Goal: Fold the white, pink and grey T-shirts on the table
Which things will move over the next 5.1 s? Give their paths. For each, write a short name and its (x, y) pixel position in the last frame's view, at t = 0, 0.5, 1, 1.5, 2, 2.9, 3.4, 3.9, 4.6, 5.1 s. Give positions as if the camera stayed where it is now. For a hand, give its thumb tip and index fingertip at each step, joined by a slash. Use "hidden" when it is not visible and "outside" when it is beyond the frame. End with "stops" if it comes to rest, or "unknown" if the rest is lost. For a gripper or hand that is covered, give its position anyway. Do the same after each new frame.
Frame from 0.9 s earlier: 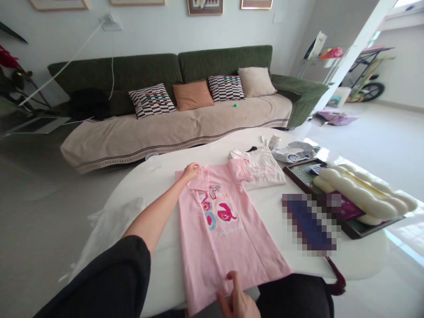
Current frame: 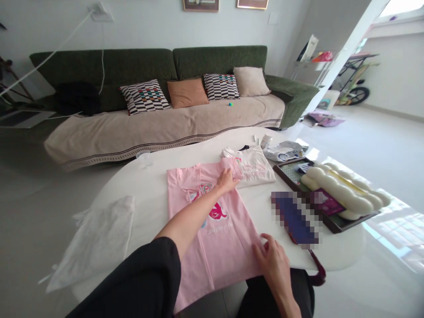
pink T-shirt: (213, 224) (203, 228) (199, 228) (198, 227) (196, 220) (190, 222) (187, 235) (166, 315) (184, 245) (177, 249)
left hand: (238, 181)/(234, 172) (207, 172)/(206, 173) (188, 183)/(187, 172) (191, 179)/(189, 168) (209, 180)/(202, 166) (179, 306)/(187, 273) outside/(175, 305) outside (156, 220)/(157, 209) (152, 270)/(149, 248)
right hand: (258, 244)/(261, 237) (245, 260)/(236, 250) (235, 292)/(214, 261) (217, 275)/(209, 250) (207, 240)/(207, 221) (191, 267)/(199, 238) (229, 293)/(207, 277) outside (207, 214)/(206, 215) (185, 250)/(187, 230)

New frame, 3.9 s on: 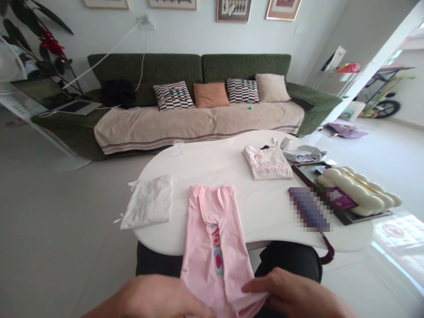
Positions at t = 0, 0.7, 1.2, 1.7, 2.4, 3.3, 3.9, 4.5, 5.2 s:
pink T-shirt: (216, 243) (215, 214) (212, 214) (210, 217) (211, 218) (211, 221) (214, 217) (215, 220) (215, 211)
left hand: outside (194, 191)/(194, 185) (195, 224)/(191, 210) (192, 219)/(187, 208) (195, 189)/(194, 188) (208, 203)/(203, 190) (209, 209)/(209, 195) (186, 257)/(207, 241) (191, 190)/(189, 189)
right hand: (263, 289)/(256, 285) (235, 193)/(233, 195) (217, 216)/(218, 203) (217, 216)/(219, 202) (217, 215)/(220, 201) (213, 201)/(217, 189) (216, 247)/(217, 224) (247, 246)/(232, 236) (235, 177)/(232, 170)

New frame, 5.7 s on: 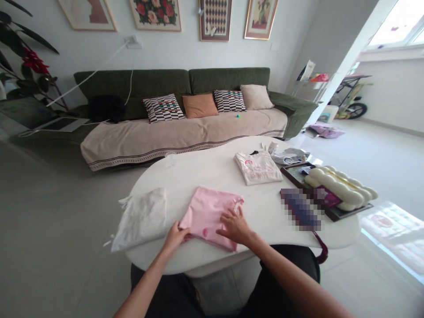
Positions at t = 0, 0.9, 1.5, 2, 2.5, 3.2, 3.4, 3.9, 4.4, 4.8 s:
pink T-shirt: (212, 216) (218, 216) (219, 213) (221, 220) (223, 222) (258, 205) (266, 172) (261, 165) stops
left hand: (194, 228)/(190, 226) (209, 210)/(204, 197) (216, 201)/(208, 188) (205, 211)/(201, 199) (211, 223)/(209, 218) (244, 203)/(236, 188) (254, 170)/(244, 159) (207, 205)/(203, 197) (167, 235)/(171, 221) (160, 228)/(158, 218)
right hand: (217, 233)/(219, 223) (234, 212)/(232, 199) (225, 197)/(231, 185) (240, 208)/(241, 198) (246, 216)/(246, 217) (274, 191)/(268, 189) (284, 161)/(281, 160) (246, 209)/(243, 199) (241, 238)/(237, 225) (241, 242)/(237, 226)

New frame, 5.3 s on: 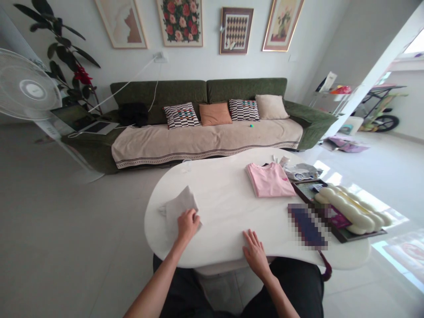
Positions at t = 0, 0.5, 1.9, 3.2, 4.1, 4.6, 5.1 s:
light grey T-shirt: (182, 212) (230, 242) (238, 257) (221, 224) (220, 219) (220, 217) (224, 211)
left hand: (196, 218)/(196, 220) (219, 227)/(220, 213) (165, 220)/(164, 213) (205, 214)/(206, 205) (211, 204)/(207, 193) (210, 200)/(209, 190) (215, 232)/(214, 217)
right hand: (247, 248)/(244, 234) (249, 226)/(248, 215) (326, 229)/(312, 218) (244, 222)/(240, 214) (227, 214)/(231, 203) (229, 201)/(230, 192) (230, 229)/(233, 216)

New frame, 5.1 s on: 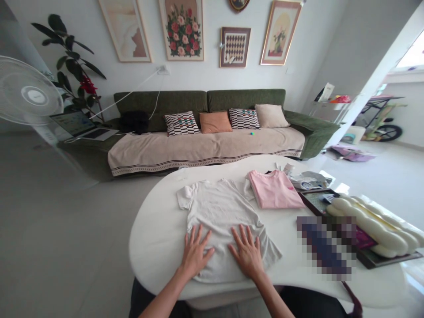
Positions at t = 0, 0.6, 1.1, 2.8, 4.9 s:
light grey T-shirt: (223, 225) (222, 231) (224, 228) (220, 243) (230, 232)
left hand: (212, 252)/(211, 233) (212, 261)/(209, 240) (232, 292)/(223, 264) (164, 215)/(162, 215) (245, 194)/(245, 192)
right hand: (229, 247)/(233, 231) (231, 248)/(232, 231) (207, 261)/(207, 244) (228, 316)/(227, 317) (257, 250)/(259, 256)

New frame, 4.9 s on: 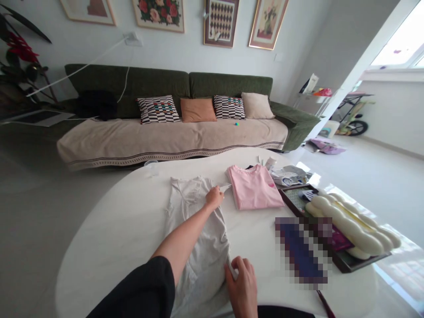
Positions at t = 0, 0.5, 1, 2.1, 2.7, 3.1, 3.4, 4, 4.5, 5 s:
light grey T-shirt: (200, 243) (185, 240) (185, 240) (185, 245) (187, 261) (173, 301) (185, 258) (181, 253) (168, 258) (194, 248)
left hand: (222, 193)/(222, 191) (184, 195)/(183, 184) (195, 193)/(195, 183) outside/(178, 291) outside unknown
right hand: (229, 266)/(231, 273) (204, 296)/(187, 270) (193, 274)/(190, 252) (185, 284)/(193, 253) outside (203, 294)/(200, 284) (203, 228)/(202, 227) (179, 251)/(184, 232) (175, 262)/(183, 238) unknown

